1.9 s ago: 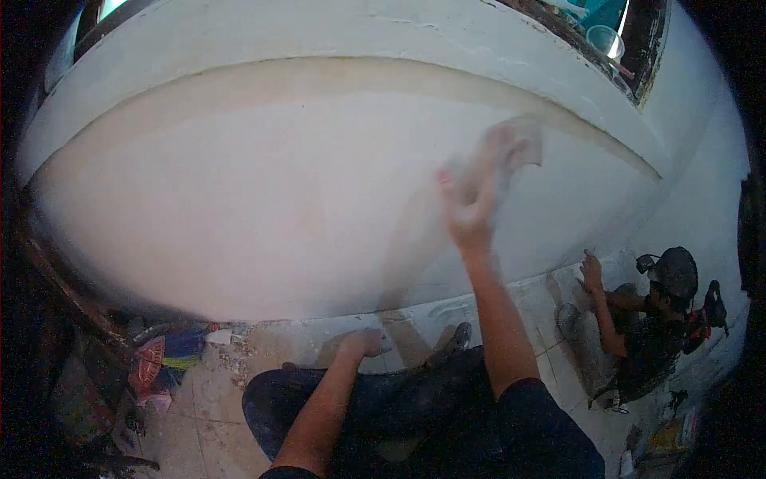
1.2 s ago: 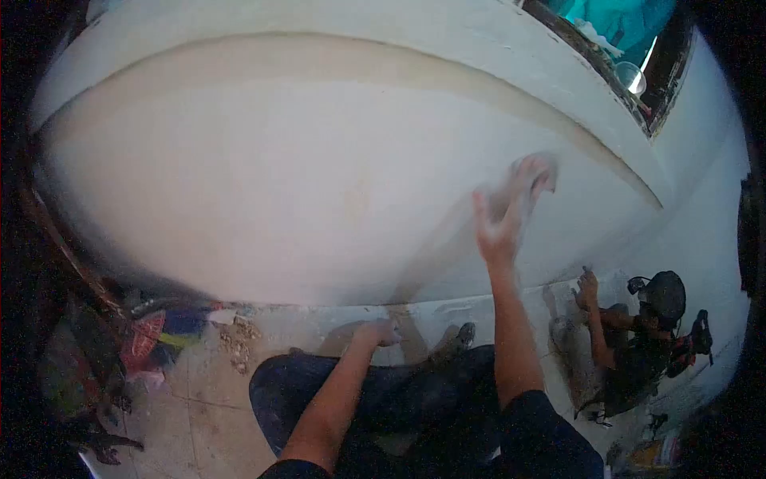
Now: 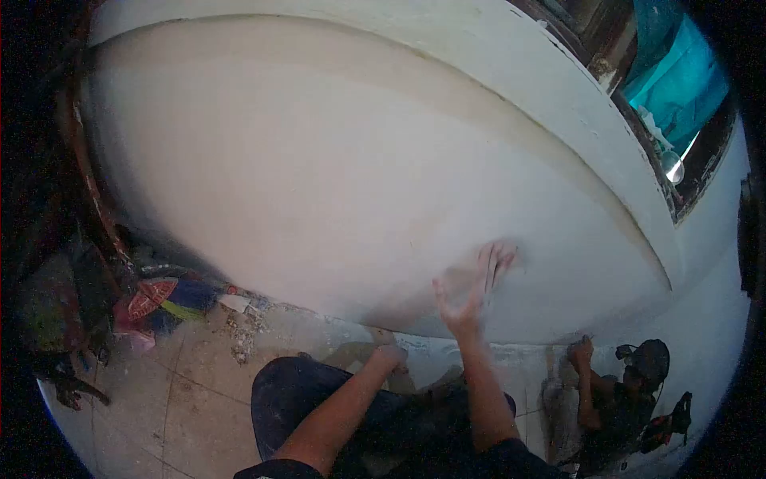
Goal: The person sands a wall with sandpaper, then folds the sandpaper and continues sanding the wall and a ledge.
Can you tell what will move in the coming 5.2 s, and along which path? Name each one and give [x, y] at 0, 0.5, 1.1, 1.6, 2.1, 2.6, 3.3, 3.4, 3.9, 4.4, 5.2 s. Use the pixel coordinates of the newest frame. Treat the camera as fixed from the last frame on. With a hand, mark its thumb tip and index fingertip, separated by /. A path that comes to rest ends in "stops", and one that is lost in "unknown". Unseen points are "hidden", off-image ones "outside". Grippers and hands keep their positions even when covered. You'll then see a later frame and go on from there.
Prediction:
dusty reddish-brown sandpaper: [503, 255] [515, 252] [579, 248] [582, 243] [591, 239] [578, 235] [564, 260] [598, 256] [609, 241] [566, 249] [563, 265]
right hand: [453, 270]/[501, 241] [467, 265]/[508, 236] [498, 255]/[548, 233] [510, 249]/[561, 231] [517, 247]/[567, 227] [517, 253]/[557, 229] [509, 271]/[549, 247] [537, 254]/[578, 237] [551, 242]/[595, 229] [515, 268]/[557, 240] [512, 283]/[554, 256]

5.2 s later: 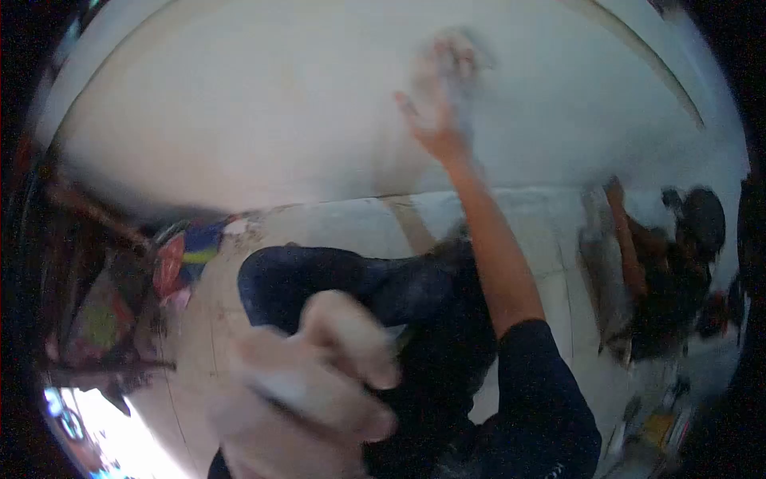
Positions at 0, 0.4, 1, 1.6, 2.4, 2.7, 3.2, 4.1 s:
dusty reddish-brown sandpaper: [461, 51] outside outside [429, 31] [454, 46] [524, 47] [508, 56] [479, 63]
left hand: outside [391, 345]/[447, 274] [394, 230]/[394, 219] [393, 232]/[390, 223] [394, 235]/[390, 229] [397, 236]/[389, 230] [398, 234]/[392, 227] [390, 232]/[391, 232]
right hand: [401, 93]/[435, 44] [445, 34]/outside [397, 39]/outside [407, 74]/[445, 30] [415, 81]/[461, 44] [456, 71]/[511, 52] [447, 79]/[497, 60] [420, 92]/[467, 65]

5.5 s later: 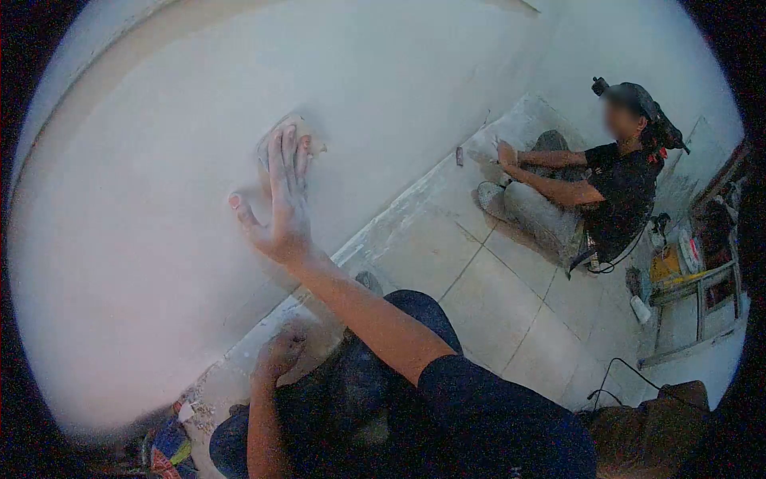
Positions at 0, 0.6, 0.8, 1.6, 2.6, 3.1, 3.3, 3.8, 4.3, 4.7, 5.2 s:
dusty reddish-brown sandpaper: [293, 139] [302, 330] [306, 360] [306, 360] [306, 360] [306, 360] [306, 360] [299, 339] [291, 317] [308, 293] [379, 239]
left hand: [304, 341]/[302, 333] [284, 332]/[263, 306] [292, 343]/[261, 303] [293, 350]/[290, 320] [284, 365]/[279, 342] [266, 339]/[255, 320] [280, 351]/[272, 340] [299, 352]/[294, 347] [281, 342]/[276, 336] [294, 345]/[285, 338] [297, 345]/[289, 339]
right hand: [236, 196]/[281, 131] [284, 323]/[276, 298] [285, 335]/[266, 293] [293, 352]/[283, 344] [242, 351]/[256, 346] [256, 307]/[260, 321] [263, 320]/[269, 311] [314, 349]/[303, 336] [289, 311]/[305, 312] [313, 286]/[314, 292] [385, 235]/[389, 239]

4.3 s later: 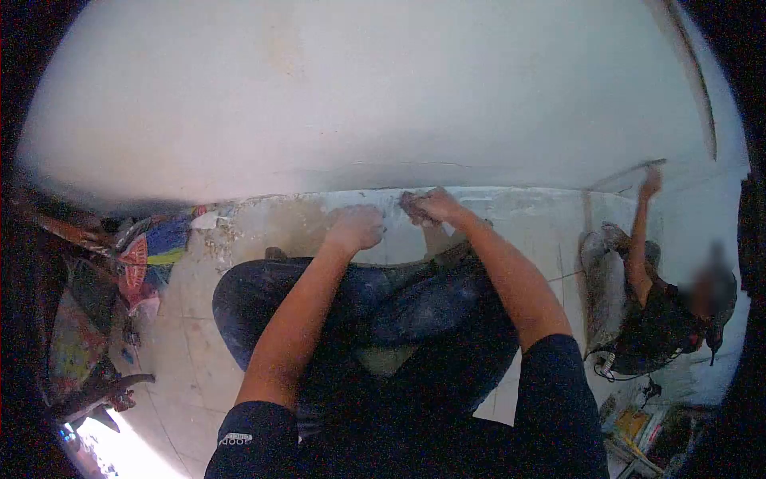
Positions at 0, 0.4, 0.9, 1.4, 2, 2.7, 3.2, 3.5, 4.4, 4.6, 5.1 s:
dusty reddish-brown sandpaper: [414, 207] [431, 199] [501, 205] [502, 207] [443, 192] [398, 168] [401, 175] [398, 181] hidden hidden hidden
left hand: [381, 221]/[376, 213] [388, 232]/[380, 220] [388, 234]/[381, 224] [391, 236]/[386, 224] [410, 207]/[404, 201] [387, 166]/[378, 168] [392, 171]/[380, 155] [389, 173]/[378, 159] [409, 214]/[402, 200] [407, 223]/[402, 206] [404, 221]/[403, 208]
right hand: [408, 200]/[417, 212] [432, 197]/[429, 202] [504, 205]/[503, 211] [498, 208]/[503, 211] [441, 202]/[441, 188] [413, 174]/[416, 150] [414, 170]/[418, 151] [411, 171]/[415, 159] [641, 25]/[654, 13] outside outside

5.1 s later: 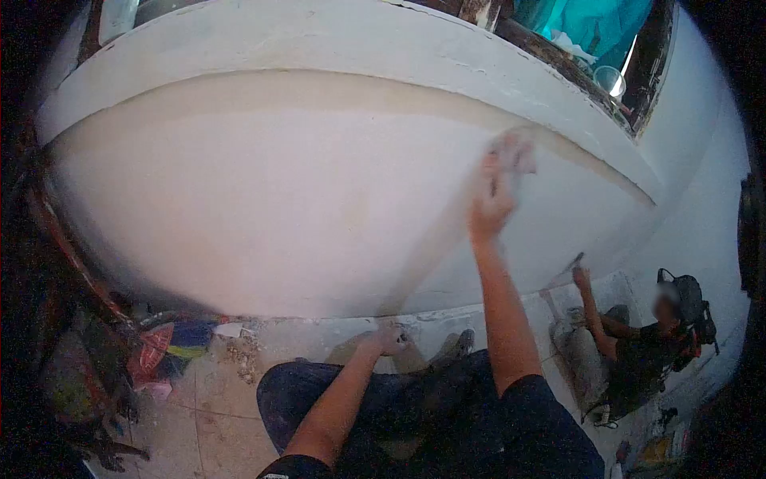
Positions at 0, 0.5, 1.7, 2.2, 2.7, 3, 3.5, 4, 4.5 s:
dusty reddish-brown sandpaper: [518, 150] [502, 157] [547, 169] [530, 170] [526, 168] [524, 193] [517, 197] [514, 190] [548, 173]
right hand: [495, 164]/[506, 138] [485, 173]/[489, 150] [523, 175]/[531, 155] [499, 182]/[512, 160] [502, 183]/[511, 162] [499, 201]/[506, 180] [490, 210]/[496, 186] [493, 201]/[494, 177] [518, 181]/[526, 159]

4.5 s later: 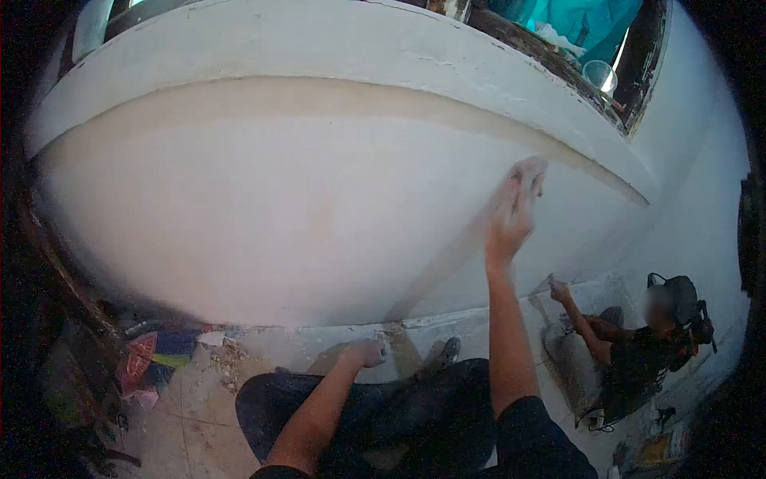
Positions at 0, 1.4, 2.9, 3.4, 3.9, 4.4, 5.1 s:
dusty reddish-brown sandpaper: [531, 176] [518, 191] [511, 178] [491, 191] [486, 192] [513, 108] [556, 116]
right hand: [498, 185]/[507, 160] [484, 203]/[490, 181] [483, 199]/[497, 173] [476, 207]/[487, 182] [469, 206]/[476, 180] [503, 126]/[508, 94] [538, 135]/[547, 105]

